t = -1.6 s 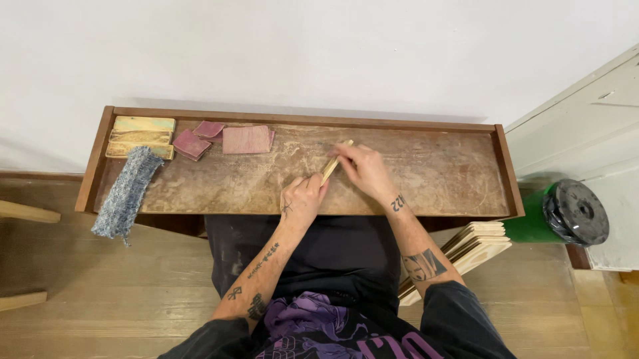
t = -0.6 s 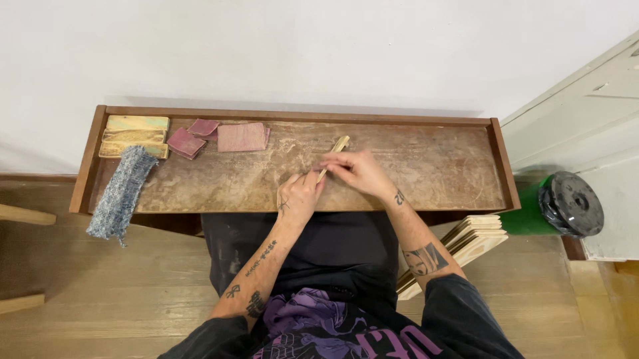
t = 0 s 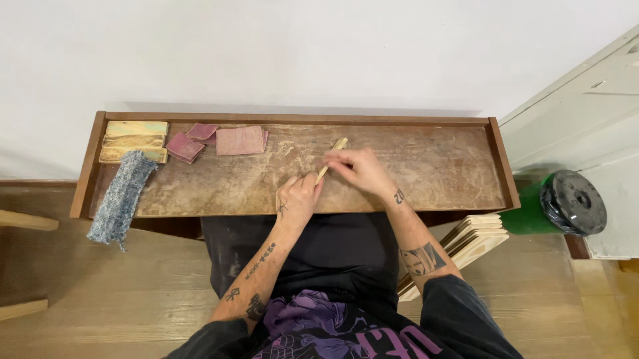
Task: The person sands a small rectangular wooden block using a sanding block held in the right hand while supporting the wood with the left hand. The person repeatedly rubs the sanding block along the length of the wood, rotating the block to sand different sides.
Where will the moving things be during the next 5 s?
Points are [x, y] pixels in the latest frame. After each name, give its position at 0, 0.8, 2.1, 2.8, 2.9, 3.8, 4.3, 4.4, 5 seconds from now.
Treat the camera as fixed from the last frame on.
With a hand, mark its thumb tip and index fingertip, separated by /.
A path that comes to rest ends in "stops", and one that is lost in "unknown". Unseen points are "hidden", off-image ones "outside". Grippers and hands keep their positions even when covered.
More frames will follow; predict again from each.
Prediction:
small folded purple sandpaper: [326, 160] [322, 169] [339, 141] [318, 170] [336, 147] [338, 145] [317, 167] [340, 141] [343, 143]
right hand: [332, 163]/[323, 155] [329, 167]/[321, 158] [338, 152]/[332, 141] [332, 163]/[323, 154] [337, 157]/[330, 148] [334, 157]/[329, 146] [331, 165]/[323, 154] [337, 155]/[332, 143] [338, 153]/[332, 144]

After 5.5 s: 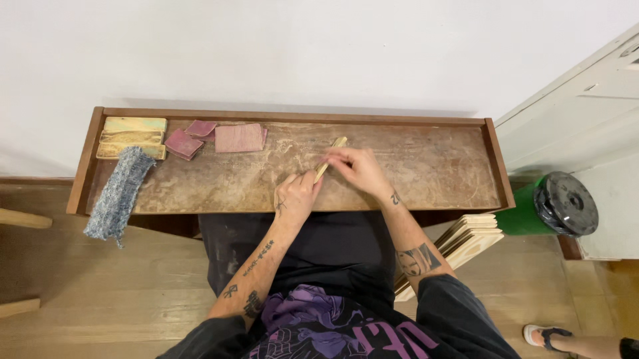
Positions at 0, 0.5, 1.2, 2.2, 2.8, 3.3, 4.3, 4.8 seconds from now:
small rectangular wooden block: [326, 164] [327, 167] [323, 168] [326, 165] [317, 113] [318, 115] [323, 115] [322, 120]
small folded purple sandpaper: [324, 159] [320, 165] [333, 149] [325, 161] [332, 104] [325, 113] [318, 123] [328, 111]
left hand: [318, 181]/[313, 186] [318, 180]/[312, 185] [319, 183]/[313, 187] [317, 179]/[311, 181] [332, 136]/[323, 121] [338, 146]/[321, 121] [327, 125]/[324, 122] [304, 110]/[328, 122]
right hand: [330, 165]/[322, 154] [331, 164]/[323, 153] [335, 160]/[327, 150] [333, 158]/[328, 146] [336, 108]/[339, 105] [325, 122]/[327, 133] [325, 120]/[326, 138] [328, 116]/[329, 135]

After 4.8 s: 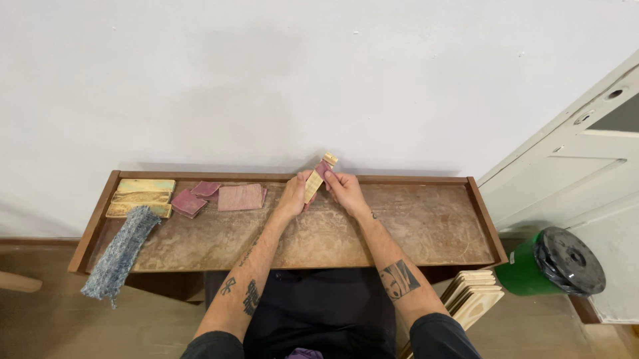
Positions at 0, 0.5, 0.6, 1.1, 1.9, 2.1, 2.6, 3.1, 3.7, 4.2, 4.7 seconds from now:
small folded purple sandpaper: [323, 171] [316, 175] [317, 177] [323, 168] [311, 181] [311, 180] [322, 169] [316, 173] [322, 167] [309, 184] [321, 170]

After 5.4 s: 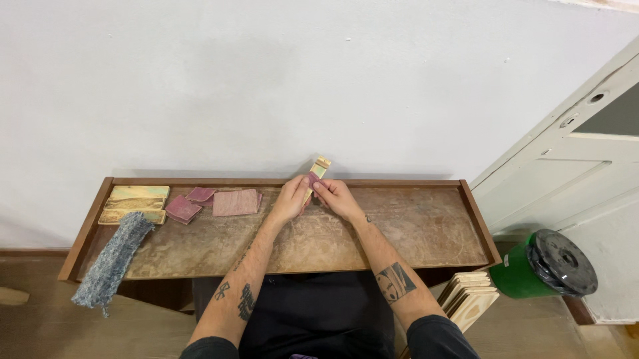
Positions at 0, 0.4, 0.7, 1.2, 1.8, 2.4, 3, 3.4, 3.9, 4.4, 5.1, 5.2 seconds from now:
small rectangular wooden block: [313, 179] [311, 180] [310, 180] [309, 181] [310, 181] [310, 181] [309, 180] [310, 178] [304, 169] [302, 171] [320, 212] [317, 219]
small folded purple sandpaper: [313, 179] [308, 186] [305, 188] [315, 173] [310, 180] [314, 175] [311, 177] [305, 183] [326, 168] [333, 164] [360, 201] [361, 210]
left hand: [305, 177]/[315, 189] [300, 172]/[310, 190] [295, 171]/[314, 185] [293, 171]/[314, 186] [293, 172]/[314, 186] [292, 171]/[314, 185] [293, 170]/[314, 185] [294, 171]/[313, 187] [292, 169]/[309, 174] [299, 173]/[308, 172] [315, 211]/[303, 185] [314, 219]/[304, 196]
right hand: [315, 180]/[316, 194] [313, 182]/[317, 196] [311, 186]/[314, 198] [315, 180]/[318, 192] [312, 184]/[316, 196] [315, 179]/[316, 192] [315, 179]/[318, 192] [311, 184]/[314, 196] [329, 170]/[326, 183] [335, 168]/[328, 171] [358, 207]/[360, 199] [362, 212]/[364, 208]

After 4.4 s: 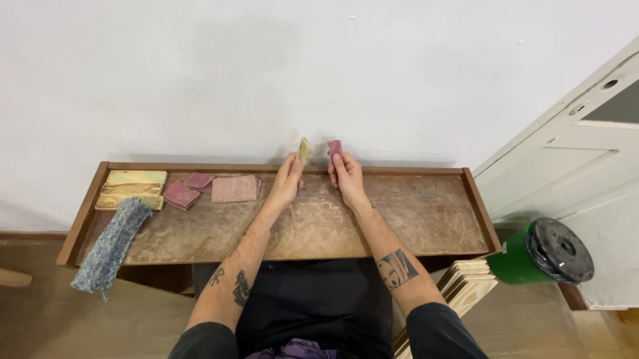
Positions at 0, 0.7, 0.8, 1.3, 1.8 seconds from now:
small rectangular wooden block: [303, 157] [320, 199] [317, 206] [313, 211] [300, 187]
small folded purple sandpaper: [334, 150] [361, 189] [362, 197] [337, 199] [315, 165]
left hand: [299, 158]/[308, 157] [316, 198]/[303, 171] [314, 206]/[304, 183] [307, 218]/[300, 202] [304, 193]/[299, 183]
right hand: [336, 153]/[329, 157] [359, 195]/[361, 186] [363, 200]/[365, 195] [340, 210]/[334, 201] [322, 171]/[314, 162]

